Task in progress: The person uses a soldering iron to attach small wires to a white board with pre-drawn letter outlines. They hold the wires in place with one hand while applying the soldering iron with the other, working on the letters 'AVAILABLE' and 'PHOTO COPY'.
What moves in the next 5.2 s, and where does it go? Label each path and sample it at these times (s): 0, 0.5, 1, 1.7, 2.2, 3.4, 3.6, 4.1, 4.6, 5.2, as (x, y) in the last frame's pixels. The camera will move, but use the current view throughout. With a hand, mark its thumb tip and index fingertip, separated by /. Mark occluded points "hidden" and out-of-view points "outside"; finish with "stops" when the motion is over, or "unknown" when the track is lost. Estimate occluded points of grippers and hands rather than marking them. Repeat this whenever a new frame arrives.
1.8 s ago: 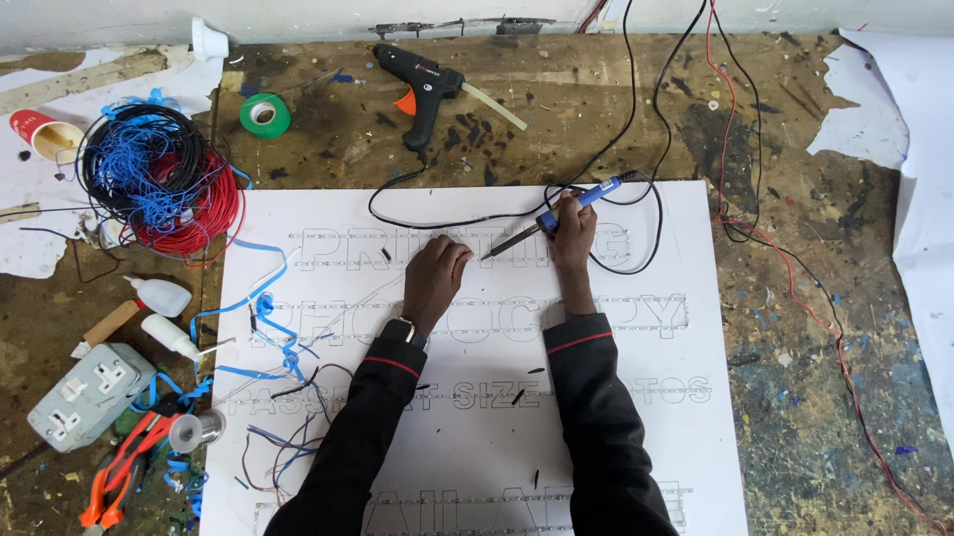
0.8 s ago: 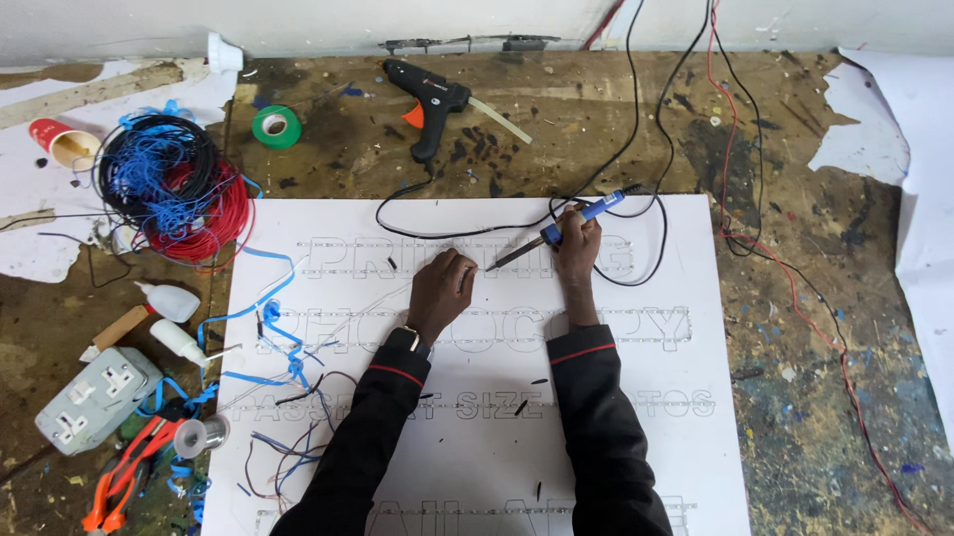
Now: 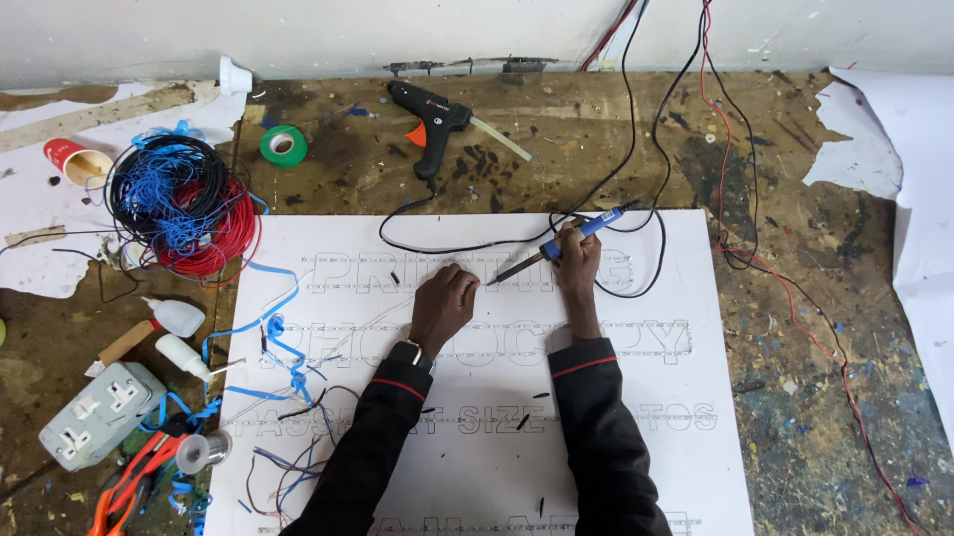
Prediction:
blue-handled soldering iron: (555, 247) (554, 248) (552, 248) (554, 248) (552, 250) (553, 283) (548, 284) stops
thin silver solder wire: (481, 283) (481, 282) (480, 283) (480, 284) (480, 284) (473, 325) stops
left hand: (478, 281)/(474, 285) (478, 281)/(474, 285) (478, 283)/(474, 286) (475, 283)/(473, 286) (477, 284)/(475, 286) (466, 327)/(466, 320) stops
right hand: (568, 222)/(559, 236) (564, 223)/(556, 235) (564, 225)/(556, 239) (568, 221)/(559, 235) (566, 223)/(557, 236) (562, 254)/(555, 268) (559, 258)/(552, 272) stops

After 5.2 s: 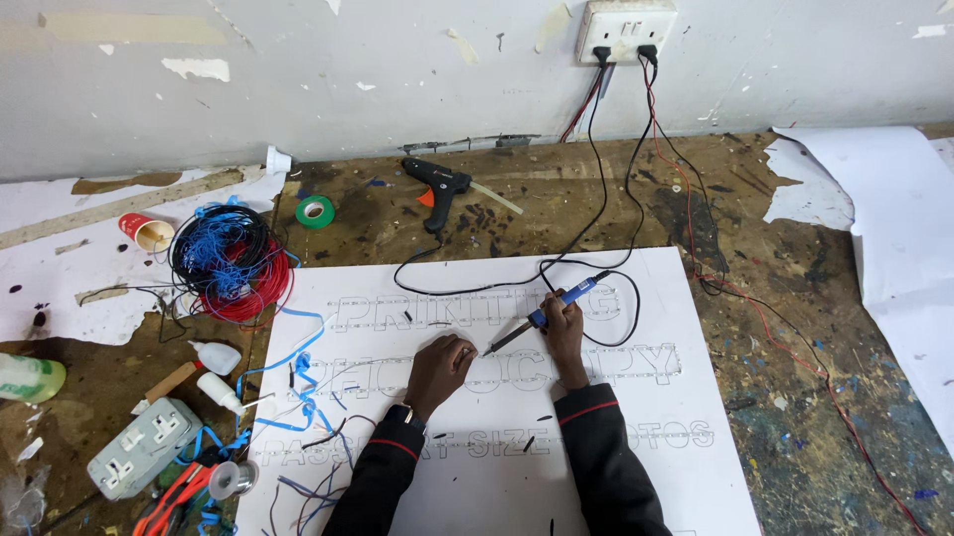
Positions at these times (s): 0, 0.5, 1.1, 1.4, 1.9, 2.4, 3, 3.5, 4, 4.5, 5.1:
blue-handled soldering iron: (540, 316) (538, 316) (539, 316) (538, 317) (538, 318) (539, 318) (538, 317) (542, 315) (539, 318) (539, 318) (558, 336)
right hand: (549, 291)/(543, 305) (546, 292)/(542, 305) (545, 292)/(542, 305) (544, 293)/(541, 303) (546, 293)/(543, 301) (547, 293)/(545, 302) (546, 292)/(542, 304) (551, 290)/(545, 302) (546, 292)/(542, 304) (547, 292)/(542, 305) (574, 317)/(565, 328)

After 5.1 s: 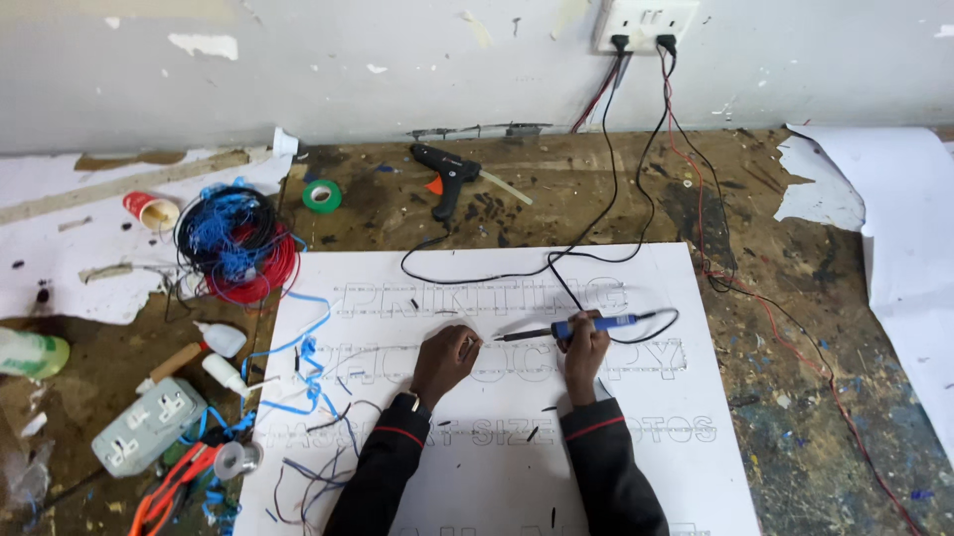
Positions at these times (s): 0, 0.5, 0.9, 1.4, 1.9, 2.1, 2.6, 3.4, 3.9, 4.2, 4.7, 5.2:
blue-handled soldering iron: (565, 329) (550, 387) stops
right hand: (581, 311)/(572, 321) (556, 376)/(559, 392) stops

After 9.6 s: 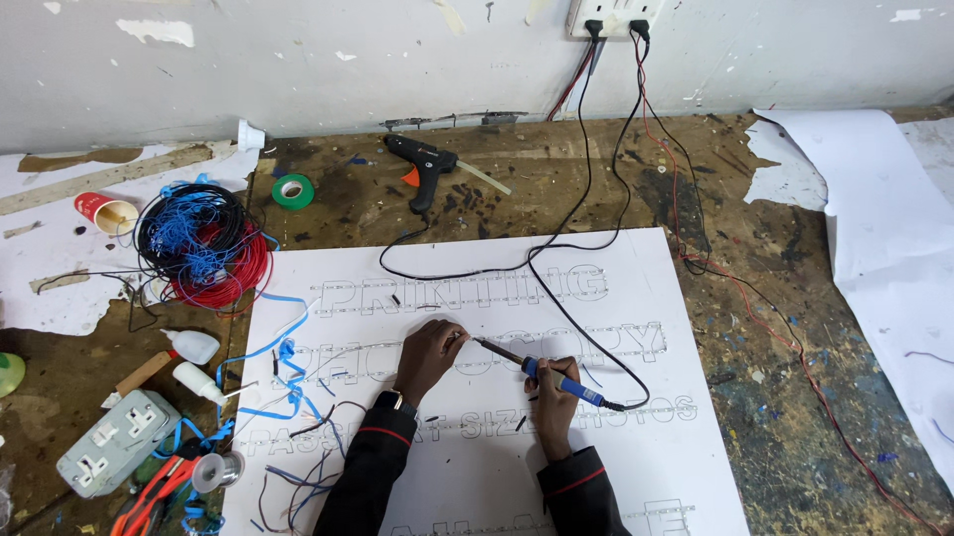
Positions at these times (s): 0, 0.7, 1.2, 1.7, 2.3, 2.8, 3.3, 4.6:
blue-handled soldering iron: (538, 371) (540, 330) stops
right hand: (543, 359)/(548, 373) (552, 311)/(546, 325) stops

